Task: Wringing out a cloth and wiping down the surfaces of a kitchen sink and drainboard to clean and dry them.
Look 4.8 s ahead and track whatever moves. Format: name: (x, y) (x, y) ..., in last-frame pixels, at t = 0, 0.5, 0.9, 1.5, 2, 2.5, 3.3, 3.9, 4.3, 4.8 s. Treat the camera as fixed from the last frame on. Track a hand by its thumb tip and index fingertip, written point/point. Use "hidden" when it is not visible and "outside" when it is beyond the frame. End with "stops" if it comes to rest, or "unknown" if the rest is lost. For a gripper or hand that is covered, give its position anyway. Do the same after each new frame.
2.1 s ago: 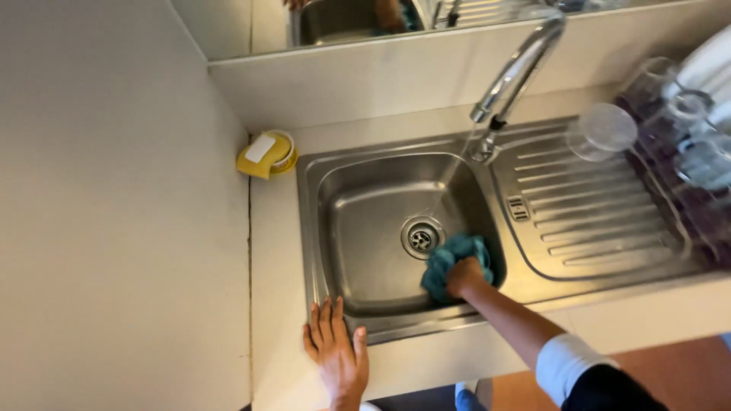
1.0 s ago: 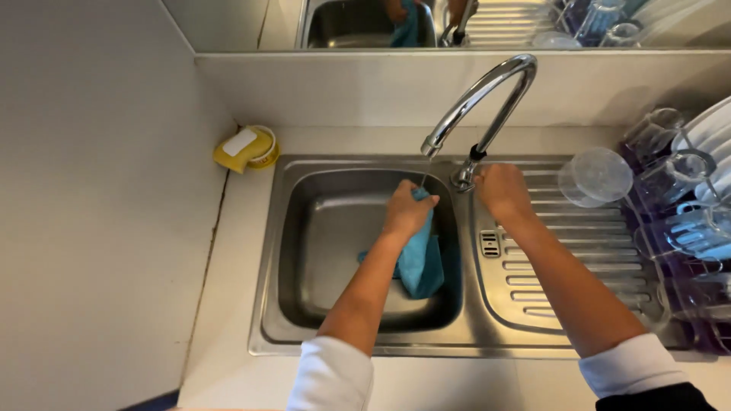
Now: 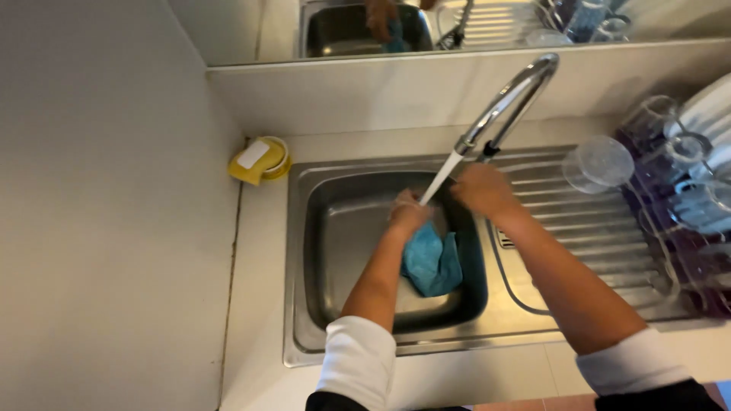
teal cleaning cloth: (431, 260) (420, 257) (407, 183) (385, 261) (432, 279) (402, 289) (437, 310) (402, 303) (384, 299) (368, 306)
left hand: (428, 210)/(419, 201) (404, 213)/(399, 204) (404, 158)/(395, 153) (356, 239)/(369, 257) (402, 256)/(404, 268) (386, 258)/(396, 274) (437, 286)/(444, 291) (464, 311)/(455, 313) (428, 316)/(426, 323) (412, 317)/(413, 313)
right hand: (468, 185)/(473, 190) (403, 202)/(397, 199) (396, 235)/(413, 212) (399, 275)/(385, 248) (442, 249)/(425, 244) (395, 260)/(394, 255) (392, 263)/(376, 264) (396, 269)/(389, 267) (433, 232)/(430, 225) (470, 183)/(488, 198)

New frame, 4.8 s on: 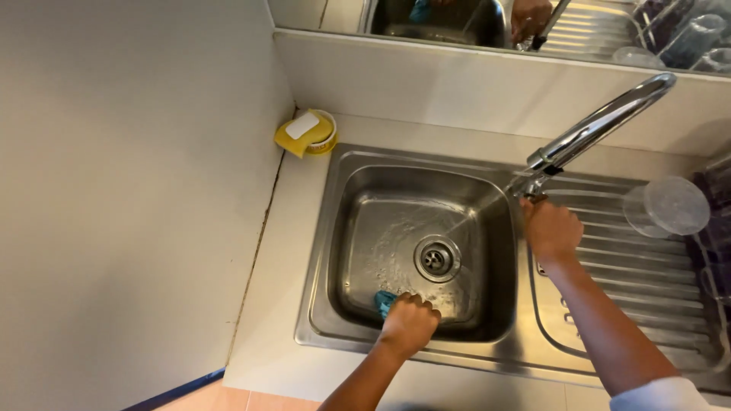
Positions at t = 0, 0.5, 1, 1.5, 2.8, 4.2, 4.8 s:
teal cleaning cloth: (386, 303) (442, 285) (426, 295) (469, 250) (442, 277) outside outside
left hand: (429, 323)/(430, 319) (416, 266)/(427, 262) (416, 258)/(414, 253) (526, 300)/(508, 295) (461, 317)/(460, 312) (548, 384)/(560, 400) outside
right hand: (520, 200)/(535, 219) (456, 262)/(443, 248) (436, 280)/(434, 279) (439, 239)/(430, 236) (434, 250)/(426, 258) outside/(604, 388) outside

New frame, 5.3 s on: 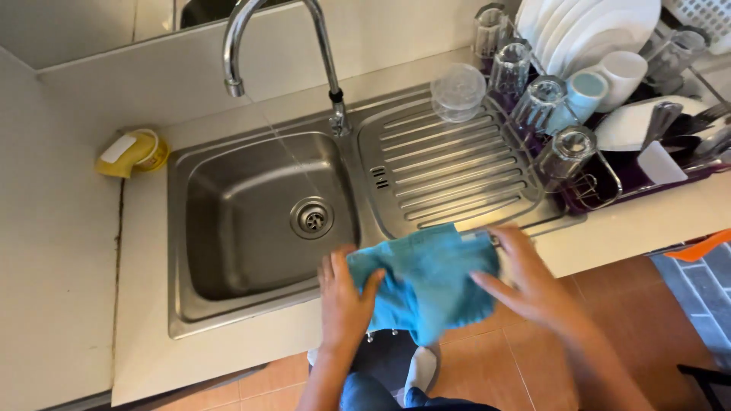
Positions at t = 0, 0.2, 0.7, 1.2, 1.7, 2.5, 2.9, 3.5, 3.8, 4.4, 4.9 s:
teal cleaning cloth: (425, 280) (408, 248) (408, 228) (354, 292) (166, 346) (352, 295) (403, 212) (382, 123) (389, 171) (459, 246) (300, 309)
left hand: (387, 275)/(361, 261) (410, 273)/(402, 240) (414, 247)/(408, 218) (356, 315)/(351, 282) (172, 375)/(161, 343) (298, 328)/(291, 301) (300, 303)/(271, 274) (299, 300)/(269, 278) (298, 302)/(272, 282) (298, 304)/(271, 283) (267, 317)/(267, 283)
right hand: (471, 285)/(476, 243) (404, 279)/(403, 241) (417, 244)/(411, 218) (355, 315)/(360, 278) (143, 395)/(145, 345) (375, 317)/(365, 282) (374, 221)/(393, 190) (362, 132)/(366, 109) (377, 187)/(375, 164) (451, 261)/(447, 225) (274, 330)/(281, 299)

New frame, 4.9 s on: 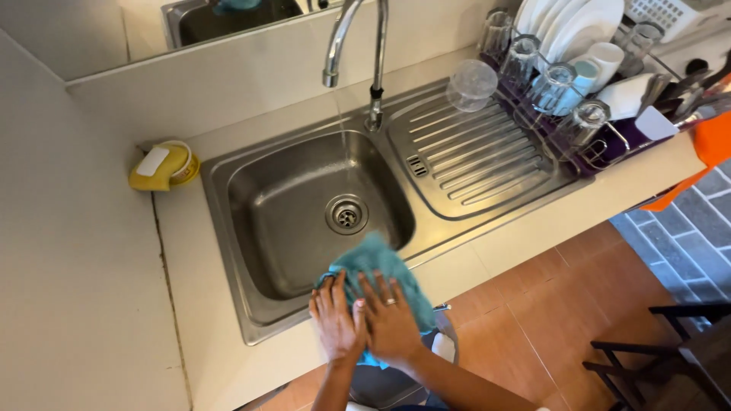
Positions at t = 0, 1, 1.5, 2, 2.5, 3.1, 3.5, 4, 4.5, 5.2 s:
teal cleaning cloth: (379, 291) (577, 200) (528, 227) (444, 268) (474, 162) (470, 122) (467, 113) (432, 159) (442, 242) (266, 346)
clear plastic container: (472, 86) (472, 86) (472, 86) (472, 86) (472, 86) (456, 64) (438, 60) stops
left hand: (358, 299)/(342, 272) (373, 290)/(351, 270) (374, 290)/(350, 273) (372, 291)/(350, 273) (371, 289)/(348, 274) (372, 286)/(349, 273) (370, 288)/(348, 272) (370, 290)/(348, 272) (371, 292)/(348, 275) (334, 347)/(335, 337)
right hand: (360, 314)/(356, 285) (587, 205)/(583, 182) (514, 252)/(524, 216) (425, 264)/(449, 248) (450, 138)/(489, 128) (447, 99)/(475, 85) (449, 95)/(461, 79) (411, 148)/(421, 129) (408, 247)/(407, 217) (335, 403)/(311, 384)

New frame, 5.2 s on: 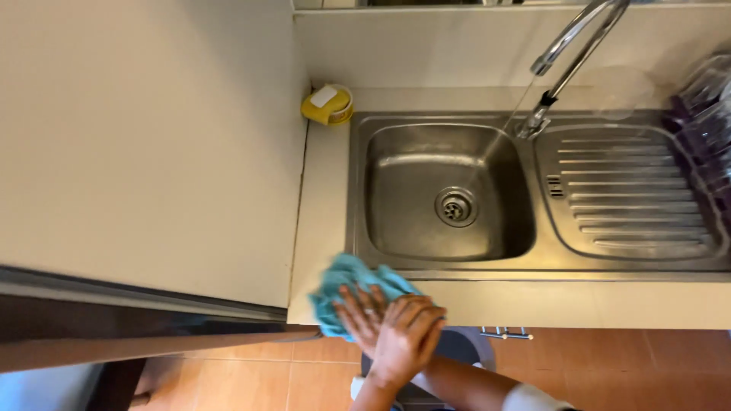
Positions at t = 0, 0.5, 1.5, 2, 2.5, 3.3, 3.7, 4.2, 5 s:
teal cleaning cloth: (356, 295) (385, 307) (628, 289) (566, 191) (579, 231) (442, 295) (316, 294) (532, 304) (580, 287)
left hand: (442, 321)/(444, 313) (399, 284)/(391, 272) (510, 281)/(495, 257) (518, 275)/(495, 254) (516, 282)/(501, 252) (405, 292)/(390, 266) (362, 287)/(339, 268) (468, 277)/(456, 255) (472, 276)/(459, 255)
right hand: (398, 373)/(387, 346) (405, 307)/(395, 288) (586, 287)/(594, 246) (531, 162)/(535, 142) (539, 215)/(541, 190) (399, 308)/(400, 271) (322, 341)/(318, 308) (516, 327)/(513, 277) (550, 284)/(560, 253)

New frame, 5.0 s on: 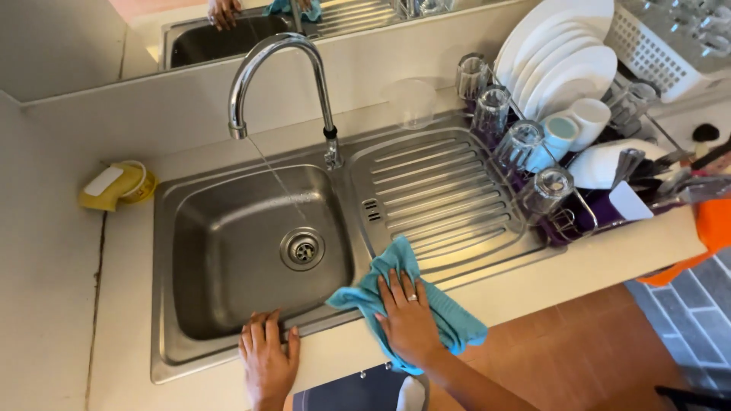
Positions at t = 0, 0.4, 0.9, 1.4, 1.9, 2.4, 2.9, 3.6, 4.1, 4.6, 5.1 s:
teal cleaning cloth: (405, 306) (459, 274) (399, 210) (406, 234) (392, 327) (220, 375) (172, 405) (491, 307) (328, 355) (208, 369) (282, 368)
left hand: (294, 330)/(277, 312) (297, 330)/(285, 317) (295, 325)/(285, 314) (297, 329)/(286, 319) (288, 346)/(268, 318) (173, 387)/(175, 371) (192, 399)/(187, 385) (259, 390)/(237, 361) (150, 390)/(134, 368) outside/(128, 370) (144, 402)/(139, 369)
right hand: (378, 312)/(382, 277) (414, 257)/(441, 224) (360, 180)/(371, 158) (362, 227)/(360, 201) (340, 333)/(345, 291) (211, 397)/(182, 367) outside (483, 299)/(497, 269) (306, 370)/(313, 328) (164, 347)/(180, 308) (257, 351)/(261, 325)

